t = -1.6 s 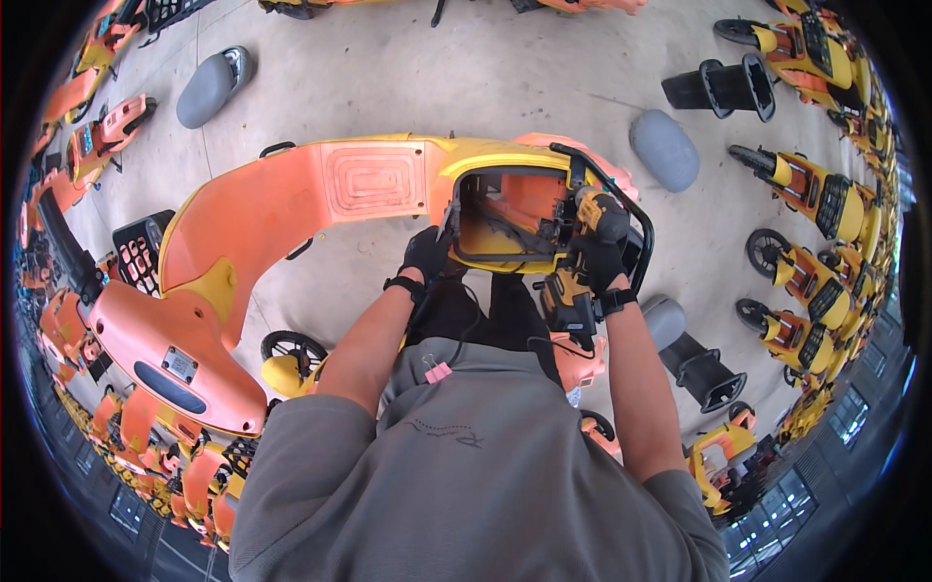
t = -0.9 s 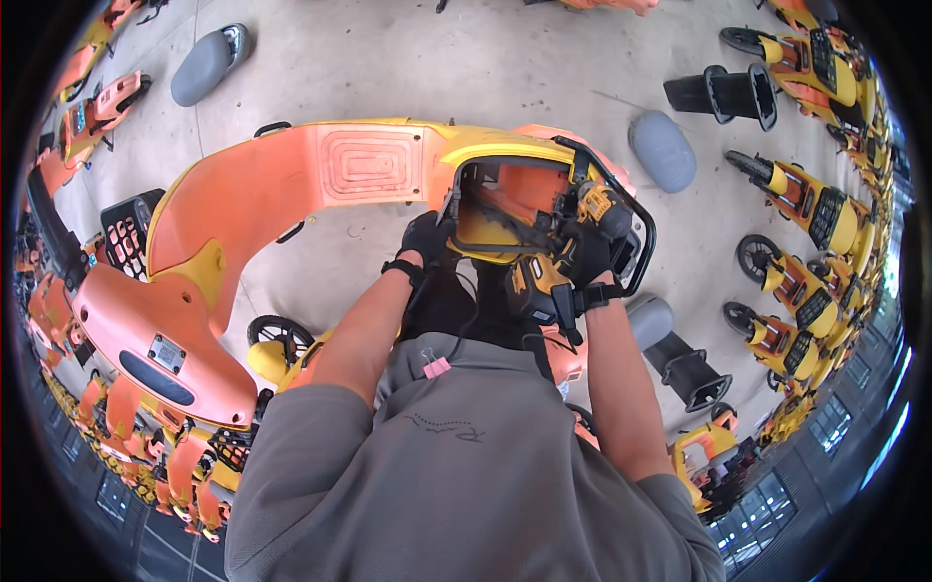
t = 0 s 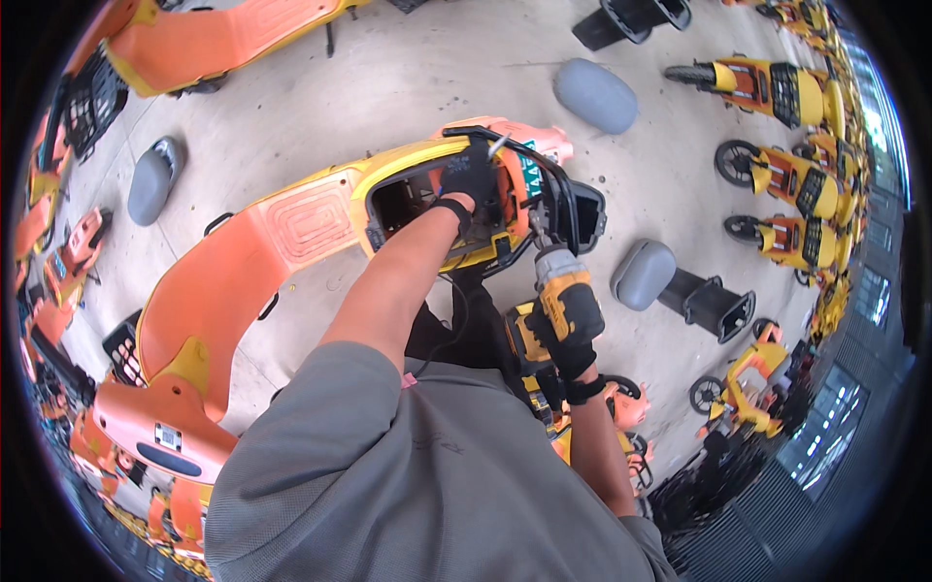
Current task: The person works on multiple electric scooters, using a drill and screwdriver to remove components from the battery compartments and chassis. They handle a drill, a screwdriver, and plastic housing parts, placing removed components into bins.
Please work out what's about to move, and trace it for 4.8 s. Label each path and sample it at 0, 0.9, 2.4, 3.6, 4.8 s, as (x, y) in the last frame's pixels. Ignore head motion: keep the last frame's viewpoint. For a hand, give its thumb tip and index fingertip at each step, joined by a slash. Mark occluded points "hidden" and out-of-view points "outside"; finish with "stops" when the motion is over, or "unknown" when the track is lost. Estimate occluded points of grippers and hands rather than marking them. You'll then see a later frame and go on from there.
yellow and black cordless drill: (562, 303) (593, 356) (663, 307) (673, 324) (731, 253)
blue-handled scissors: (492, 151) (475, 246) (380, 300) (487, 291) (500, 221)
dark gray plastic battery housing: (582, 215) (582, 215) (582, 215) (582, 215) (555, 224)
left hand: (494, 168)/(485, 158) (480, 259)/(476, 247) (384, 314)/(381, 322) (493, 308)/(489, 310) (510, 219)/(493, 223)
right hand: (535, 315)/(542, 305) (568, 361)/(582, 345) (654, 297)/(660, 289) (661, 340)/(667, 332) (722, 258)/(723, 253)

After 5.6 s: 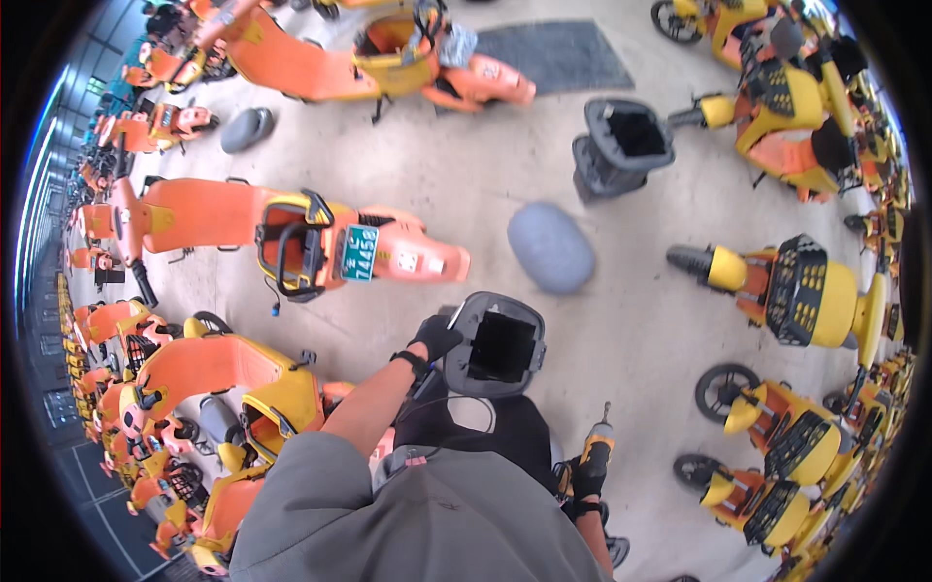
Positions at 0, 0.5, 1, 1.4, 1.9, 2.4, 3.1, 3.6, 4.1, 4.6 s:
yellow and black cordless drill: (594, 454) (630, 395) (652, 290) (640, 176) (604, 138) (614, 145) (574, 118) (499, 89) (467, 74) (454, 77)
blue-handled scissors: (453, 320) (450, 229) (440, 182) (434, 155) (429, 130) (473, 129) (406, 119) (360, 116) (341, 103) (303, 7)
dark gray plastic battery housing: (495, 345) (523, 220) (469, 155) (435, 136) (459, 108) (499, 111) (470, 124) (454, 86) stops
left hand: (462, 335)/(455, 330) (475, 224)/(468, 236) (441, 170)/(440, 172) (413, 155)/(414, 158) (444, 129)/(439, 134) (475, 132)/(470, 135) (427, 168)/(424, 173) (367, 116)/(367, 124) (344, 102)/(344, 110) (308, 2)/(312, 7)
right hand: (578, 457)/(589, 448) (613, 402)/(613, 404) (635, 300)/(640, 289) (622, 187)/(624, 172) (592, 154)/(593, 142) (595, 156)/(600, 150) (554, 123)/(562, 125) (499, 83)/(497, 92) (454, 84)/(456, 78) (438, 87)/(444, 79)

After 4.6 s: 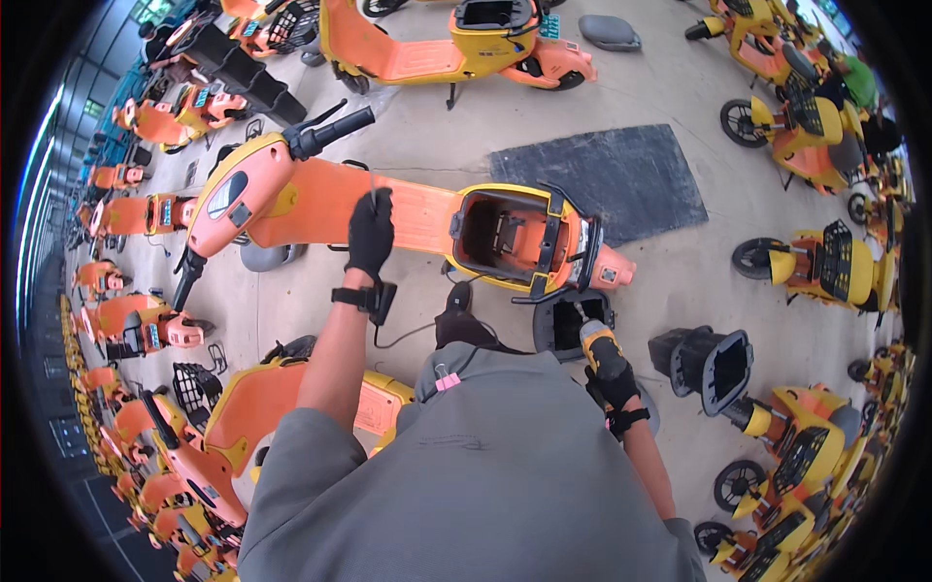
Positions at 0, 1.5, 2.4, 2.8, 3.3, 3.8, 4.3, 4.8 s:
yellow and black cordless drill: (603, 356) (543, 235) (530, 247) (531, 244) (512, 223) stops
blue-handled scissors: (374, 204) (356, 130) (353, 131) (353, 129) (355, 132) (358, 128) (354, 133) (412, 112)
left hand: (383, 197)/(388, 199) (365, 110)/(362, 127) (362, 111)/(360, 127) (365, 113)/(362, 126) (365, 114)/(359, 127) (368, 110)/(362, 124) (364, 115)/(360, 126) (424, 97)/(435, 109)
right hand: (586, 368)/(590, 353) (522, 245)/(542, 238) (510, 253)/(539, 257) (511, 252)/(541, 257) (491, 233)/(521, 233) (500, 234)/(509, 237) (499, 238)/(522, 235) (516, 228)/(518, 225)

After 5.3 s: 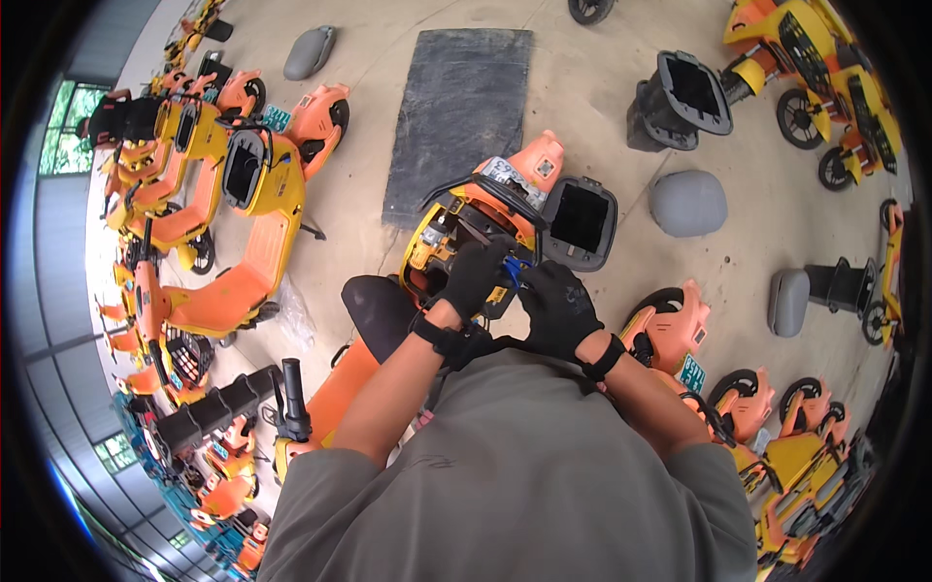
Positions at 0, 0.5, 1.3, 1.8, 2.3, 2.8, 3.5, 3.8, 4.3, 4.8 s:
blue-handled scissors: (495, 253) (563, 253) (580, 242) (554, 233) (544, 225) (522, 208) (520, 205) (539, 218) (596, 240) (507, 186)
left hand: (508, 256)/(515, 248) (568, 252)/(569, 257) (482, 154)/(479, 163) (523, 195)/(518, 203) (520, 194)/(520, 187) (519, 194)/(519, 187) (519, 191)/(519, 184) (521, 155)/(517, 148) (388, 120)/(391, 124) (410, 238)/(434, 216)
right hand: (530, 295)/(525, 276) (562, 289)/(559, 252) (585, 255)/(577, 252) (564, 245)/(558, 241) (555, 234)/(548, 230) (530, 214)/(531, 219) (525, 213)/(530, 219) (548, 223)/(552, 222) (589, 253)/(585, 259) (511, 198)/(504, 211)

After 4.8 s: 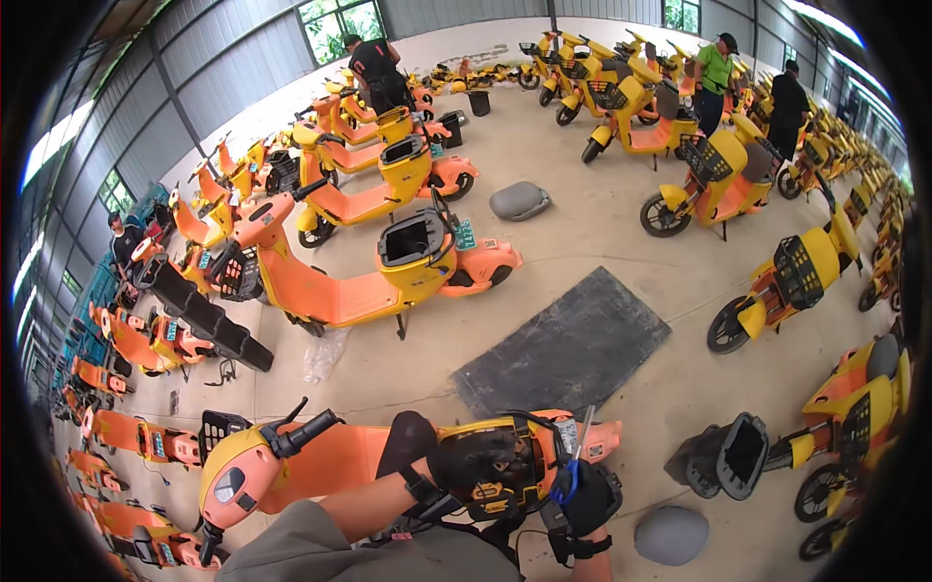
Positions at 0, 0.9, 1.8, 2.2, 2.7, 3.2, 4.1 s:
blue-handled scissors: (577, 458) (541, 435) (498, 433) (479, 431) (533, 451) (527, 466) (436, 457)
left hand: (503, 444)/(527, 443) (549, 465)/(555, 442) (457, 434)/(454, 424) (486, 427)/(491, 417) (534, 444)/(546, 444) (526, 462)/(527, 456) (453, 453)/(460, 459)
right hand: (573, 467)/(561, 470) (578, 468)/(566, 457) (646, 520)/(649, 514) (624, 244)/(623, 229) (554, 485)/(548, 477) (533, 493)/(536, 476) (449, 502)/(455, 481)

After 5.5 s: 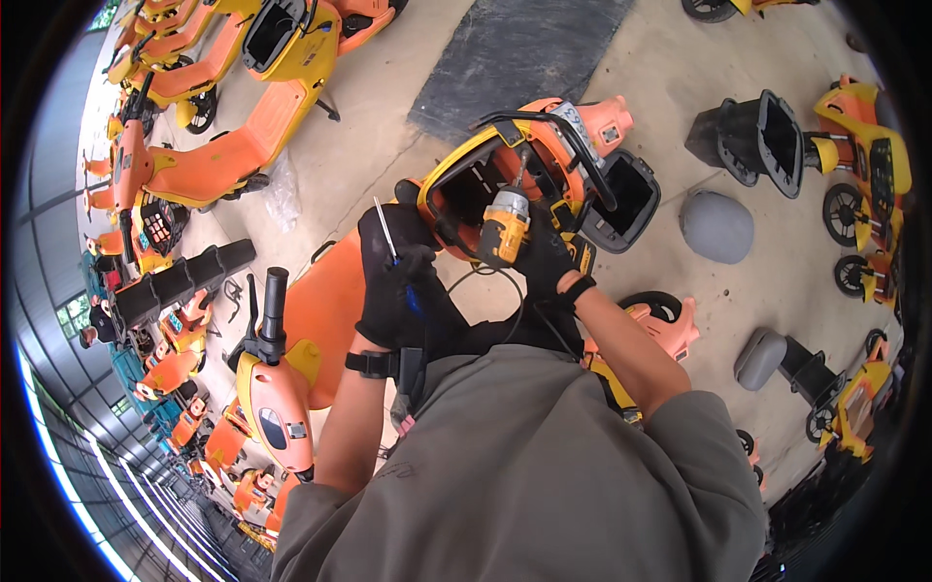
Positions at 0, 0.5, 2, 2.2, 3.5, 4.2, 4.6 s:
yellow and black cordless drill: (517, 233) (600, 274) (596, 244) (596, 243) (603, 256) (595, 244) (600, 237)
blue-handled scissors: (398, 262) (415, 257) (452, 264) (455, 257) (460, 250) stops
left hand: (414, 256)/(428, 254) (431, 251)/(441, 252) (458, 251)/(473, 247) (465, 250)/(479, 247) (469, 239)/(483, 241) stops
right hand: (501, 251)/(518, 203) (583, 273)/(589, 253) (584, 253)/(590, 244) (589, 255)/(596, 252) (598, 268)/(603, 260) (587, 258)/(593, 254) (595, 256)/(600, 246)

